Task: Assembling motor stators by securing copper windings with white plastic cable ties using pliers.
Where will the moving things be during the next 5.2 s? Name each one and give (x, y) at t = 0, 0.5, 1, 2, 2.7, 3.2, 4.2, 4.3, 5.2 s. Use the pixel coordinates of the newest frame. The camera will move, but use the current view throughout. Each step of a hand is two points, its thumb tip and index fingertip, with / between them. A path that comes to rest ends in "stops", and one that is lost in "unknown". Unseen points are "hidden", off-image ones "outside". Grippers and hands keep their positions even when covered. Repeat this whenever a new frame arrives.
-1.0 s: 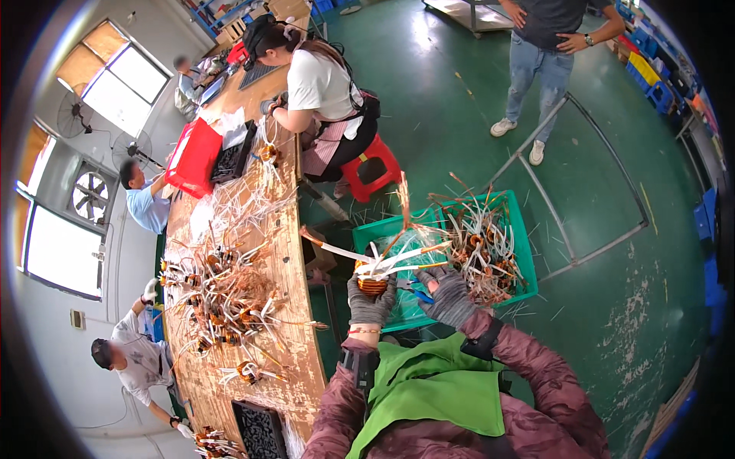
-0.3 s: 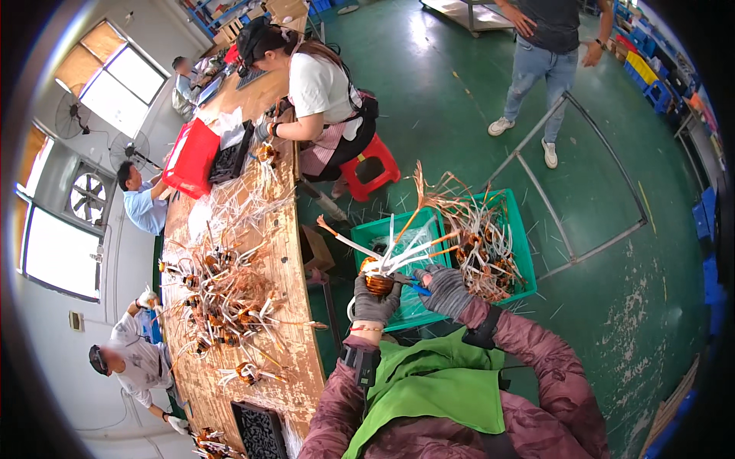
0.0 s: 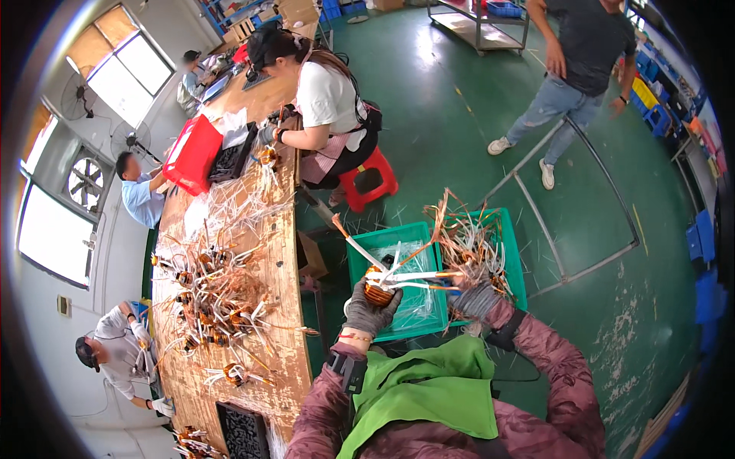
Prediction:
copper wound coil with white-sleeved leads: (379, 291) (394, 291) (383, 288) (371, 274) (207, 282) (205, 291) hidden hidden hidden
blue-handled pliers: (452, 293) (435, 263) hidden hidden (444, 314) (442, 324) (487, 377) (498, 378) (477, 340)
copper wound coil with white-sleeved leads: hidden hidden hidden hidden hidden hidden (458, 259) (466, 263) (410, 297)
left hand: (367, 277)/(380, 274) (385, 278)/(399, 275) (374, 273)/(394, 272) (350, 264)/(364, 260) (208, 284)/(205, 279) (192, 315)/(188, 307) (461, 265)/(449, 264) (464, 262)/(450, 263) (415, 297)/(399, 289)
right hand: (444, 293)/(441, 279) (449, 270)/(431, 254) (415, 263)/(424, 263) (457, 274)/(456, 262) (442, 325)/(446, 314) (431, 339)/(434, 325) (484, 382)/(490, 375) (491, 382)/(497, 375) (472, 350)/(474, 342)

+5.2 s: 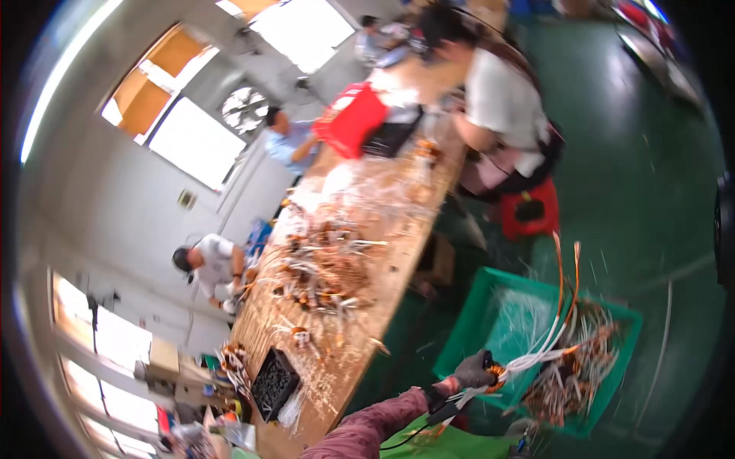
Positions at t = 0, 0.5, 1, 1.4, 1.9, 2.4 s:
blue-handled pliers: (523, 442) (488, 353) (427, 355) (445, 358) (465, 359) (407, 361)
copper wound coil with white-sleeved leads: (494, 376) (378, 337) (369, 361) (379, 365) (365, 344) (378, 315)
left hand: (497, 380)/(490, 360) (394, 353)/(372, 330) (379, 374)/(357, 349) (385, 378)/(367, 354) (368, 359)/(358, 328) (359, 325)/(368, 314)
right hand: (511, 448)/(519, 442) (475, 363)/(482, 336) (441, 365)/(434, 342) (455, 361)/(446, 351) (463, 369)/(458, 348) (416, 365)/(402, 337)

